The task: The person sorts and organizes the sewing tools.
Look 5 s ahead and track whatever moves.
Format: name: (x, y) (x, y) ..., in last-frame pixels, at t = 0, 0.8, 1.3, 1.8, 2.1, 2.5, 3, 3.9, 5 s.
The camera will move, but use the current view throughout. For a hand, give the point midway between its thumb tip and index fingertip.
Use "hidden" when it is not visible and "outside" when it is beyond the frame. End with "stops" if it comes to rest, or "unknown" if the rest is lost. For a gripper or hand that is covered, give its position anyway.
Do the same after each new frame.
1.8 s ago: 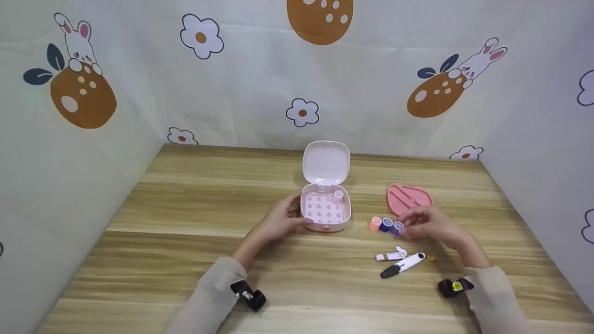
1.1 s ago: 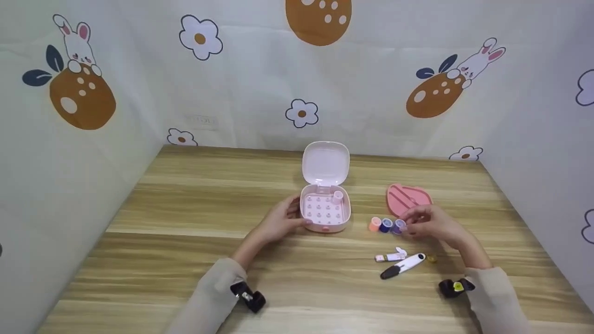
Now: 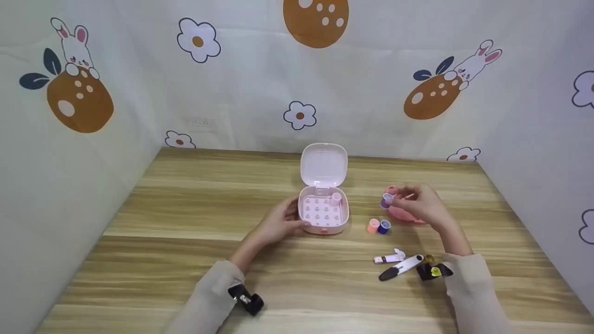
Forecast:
purple thread spool: (387, 200) (371, 196) (359, 194) (349, 191) (344, 190) (339, 189) (336, 190) (329, 192) (326, 196)
right hand: (384, 202) (370, 198) (359, 195) (346, 192) (341, 191) (338, 190) (334, 190) (327, 194) (325, 198)

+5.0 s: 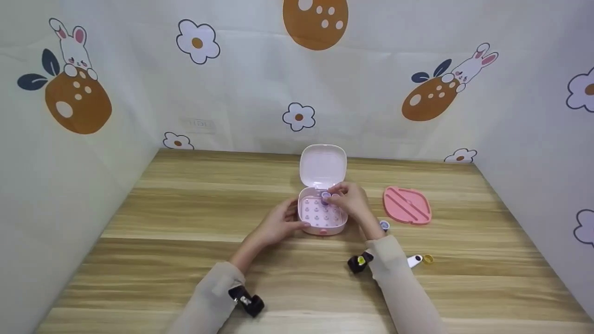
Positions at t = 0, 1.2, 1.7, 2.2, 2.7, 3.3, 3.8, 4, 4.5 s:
right hand: (324, 199) (328, 200) (333, 199) (344, 201) (358, 203) (370, 210) (379, 218) (382, 221) (383, 224)

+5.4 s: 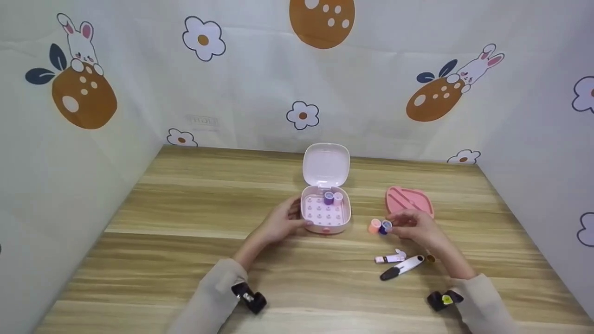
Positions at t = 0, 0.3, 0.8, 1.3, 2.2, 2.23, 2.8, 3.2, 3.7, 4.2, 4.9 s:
dark blue thread spool: (385, 227) (385, 227) (386, 226) (386, 225) (388, 221) (388, 221) (382, 214) (372, 208) (361, 203) (350, 199) (341, 195)
right hand: (384, 228) (384, 229) (385, 230) (386, 228) (388, 224) (388, 223) (382, 216) (371, 210) (359, 206) (350, 201) (341, 197)

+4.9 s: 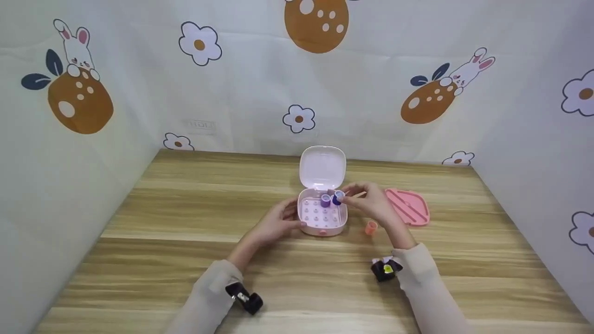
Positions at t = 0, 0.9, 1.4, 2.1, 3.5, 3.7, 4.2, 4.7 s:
dark blue thread spool: (338, 198) (324, 194) (319, 196) (316, 197) stops
right hand: (338, 199) (323, 195) (318, 198) (314, 198) (315, 201) (316, 201) (319, 199) (330, 195)

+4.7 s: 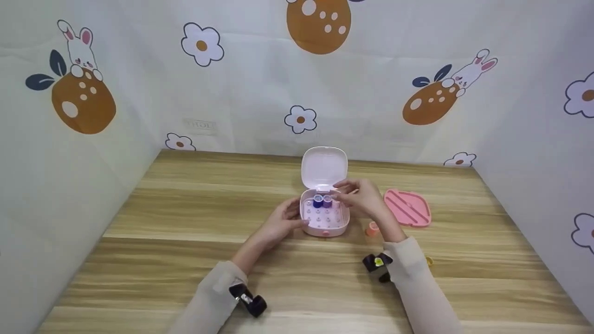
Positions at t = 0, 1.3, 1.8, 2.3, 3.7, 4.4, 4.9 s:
right hand: (331, 195) (363, 213) (372, 222) (373, 225) (371, 230) (373, 227) (370, 224)

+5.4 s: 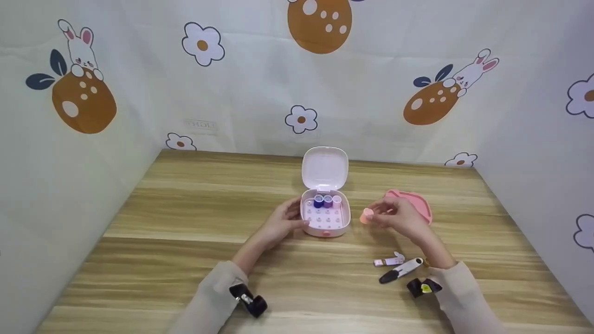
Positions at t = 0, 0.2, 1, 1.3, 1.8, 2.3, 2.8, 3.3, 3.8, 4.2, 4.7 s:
orange thread spool: (367, 216) (362, 214) (348, 207) (343, 205) (335, 202) (325, 200) (317, 198) (314, 196) (311, 196) stops
right hand: (365, 216) (360, 214) (345, 207) (341, 205) (333, 202) (323, 201) (316, 198) (311, 197) stops

